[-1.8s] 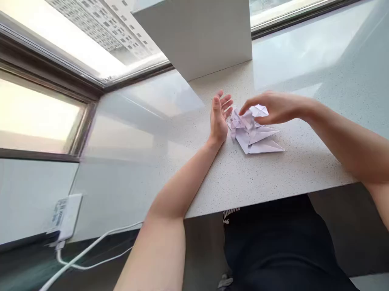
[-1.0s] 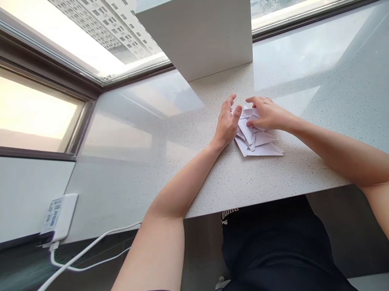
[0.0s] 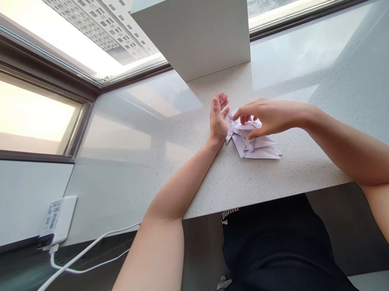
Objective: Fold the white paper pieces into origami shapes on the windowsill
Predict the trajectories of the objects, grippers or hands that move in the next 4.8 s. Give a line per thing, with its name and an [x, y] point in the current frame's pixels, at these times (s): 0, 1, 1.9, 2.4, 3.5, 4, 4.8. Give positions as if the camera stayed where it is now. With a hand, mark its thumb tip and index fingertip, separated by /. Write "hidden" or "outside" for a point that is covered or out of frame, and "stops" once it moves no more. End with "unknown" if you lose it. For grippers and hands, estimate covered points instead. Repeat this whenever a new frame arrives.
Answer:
pile of folded white paper pieces: [243, 133] [244, 129] [244, 132] [244, 133] [240, 129] [240, 118] [245, 115]
square folded white origami: hidden hidden [264, 142] [264, 142] hidden hidden [277, 120]
right hand: [242, 138]/[230, 123] [242, 137]/[235, 106] [247, 124]/[248, 117] [237, 117]/[235, 110] [253, 145]/[236, 134] [246, 121]/[243, 118] [249, 105]/[245, 89]

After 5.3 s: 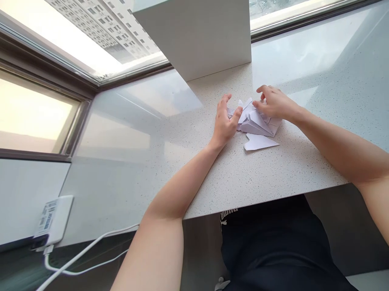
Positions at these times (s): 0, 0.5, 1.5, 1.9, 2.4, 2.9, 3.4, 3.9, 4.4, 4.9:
pile of folded white paper pieces: [247, 116] [248, 119] [248, 122] [248, 121] [246, 123] [232, 117] [182, 114] [161, 121] stops
square folded white origami: [274, 124] [274, 124] [274, 124] [274, 124] [275, 131] [260, 117] [201, 101] hidden hidden hidden
left hand: [241, 107]/[234, 95] [246, 110]/[238, 99] [239, 108]/[234, 97] [243, 110]/[240, 101] [269, 147]/[272, 125] [258, 128]/[253, 113] [208, 104]/[199, 100] [184, 104]/[173, 104] [215, 97]/[205, 86] [232, 116]/[227, 103]
right hand: [251, 104]/[250, 90] [246, 107]/[239, 98] [251, 110]/[250, 106] [255, 110]/[252, 107] [251, 92]/[255, 92] [252, 86]/[253, 88] [254, 92]/[253, 90] [256, 101]/[252, 96] [257, 99]/[253, 95] [252, 105]/[249, 97]

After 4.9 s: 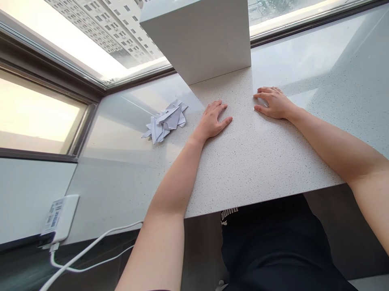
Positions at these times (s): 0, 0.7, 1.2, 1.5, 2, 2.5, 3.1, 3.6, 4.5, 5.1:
pile of folded white paper pieces: [165, 124] [165, 124] [165, 124] [165, 124] [165, 124] [165, 124] [168, 122] [171, 121] [190, 114] [241, 129]
square folded white origami: hidden hidden hidden hidden hidden hidden hidden hidden [200, 105] [259, 124]
left hand: [232, 118]/[228, 106] [231, 119]/[227, 106] [231, 119]/[227, 106] [231, 118]/[228, 106] [230, 118]/[228, 106] [205, 104]/[191, 93] [171, 110]/[157, 114] [178, 109]/[166, 111] [193, 106]/[186, 105] [250, 129]/[245, 115]

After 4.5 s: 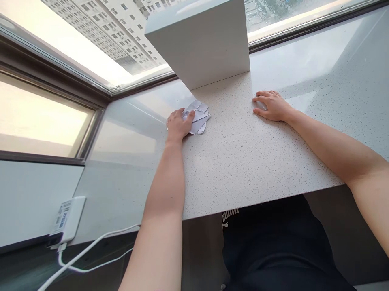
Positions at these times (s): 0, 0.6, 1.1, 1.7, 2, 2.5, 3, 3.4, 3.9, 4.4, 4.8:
pile of folded white paper pieces: [191, 118] [239, 132] [240, 136] stops
white paper airplane: hidden [247, 144] [249, 145] [249, 145] [245, 142] [250, 118] [247, 111] [242, 108] [225, 99] stops
white paper airplane: hidden hidden hidden hidden hidden [244, 141] [244, 141] [244, 141] [244, 141] [245, 139] [244, 123]
white paper airplane: hidden [244, 153] [254, 154] stops
square folded white origami: [201, 109] [257, 127] [264, 133] stops
left hand: [195, 110]/[187, 109] [250, 132]/[245, 117] [234, 109]/[237, 109] [228, 108]/[231, 116] [229, 109]/[232, 116] [231, 111]/[235, 118] [245, 119]/[245, 120] [243, 117]/[241, 120] [234, 107]/[230, 111] stops
right hand: [252, 110]/[248, 102] [253, 106]/[250, 101] [253, 107]/[250, 101] [235, 133]/[238, 128] [246, 151]/[241, 136] [238, 117]/[246, 111] [238, 99]/[243, 103] [236, 98]/[242, 100] [233, 120]/[240, 114] [249, 144]/[252, 136] [244, 132]/[254, 124]

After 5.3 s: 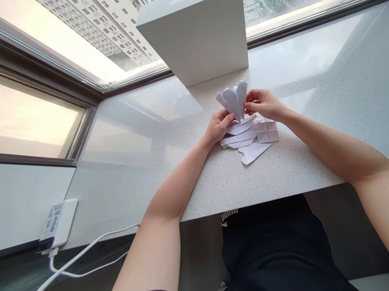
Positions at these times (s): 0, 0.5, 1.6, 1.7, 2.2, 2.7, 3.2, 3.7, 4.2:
white paper airplane: [227, 100] [221, 95] stops
white paper airplane: [238, 99] [223, 95] stops
white paper airplane: [253, 152] [253, 152] [253, 152] [253, 152] [253, 152] [253, 152] [250, 155] [242, 147] [231, 100]
square folded white origami: [267, 131] [267, 131] [267, 131] [267, 131] [279, 141] [281, 135] stops
flat white paper boat: [243, 125] [243, 123] [258, 108] [258, 108] [258, 108] [258, 108] [258, 108] [258, 108] hidden
left hand: [238, 111]/[236, 114] [231, 101]/[230, 108] [228, 102]/[227, 107] [228, 101]/[227, 107] [229, 101]/[228, 107] [228, 101]/[227, 107] [229, 102]/[228, 107] [228, 102]/[228, 107] [232, 105]/[231, 111]
right hand: [230, 108]/[240, 105] [242, 130]/[237, 118] [254, 109]/[252, 102] [251, 119]/[248, 113] [258, 143]/[250, 137] [263, 136]/[258, 128] [263, 150]/[256, 146] [256, 148]/[255, 153] [236, 111]/[234, 113]

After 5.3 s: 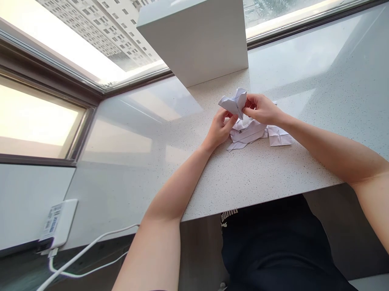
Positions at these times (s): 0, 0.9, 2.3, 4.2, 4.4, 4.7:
white paper airplane: [234, 103] [236, 105] [226, 97] hidden hidden [253, 74]
white paper airplane: [234, 103] [236, 105] [226, 97] hidden hidden [253, 74]
white paper airplane: [235, 104] [237, 106] [227, 98] hidden hidden [253, 74]
left hand: [241, 112]/[235, 115] [241, 113]/[238, 118] [233, 108]/[232, 116] [236, 109]/[238, 111] stops

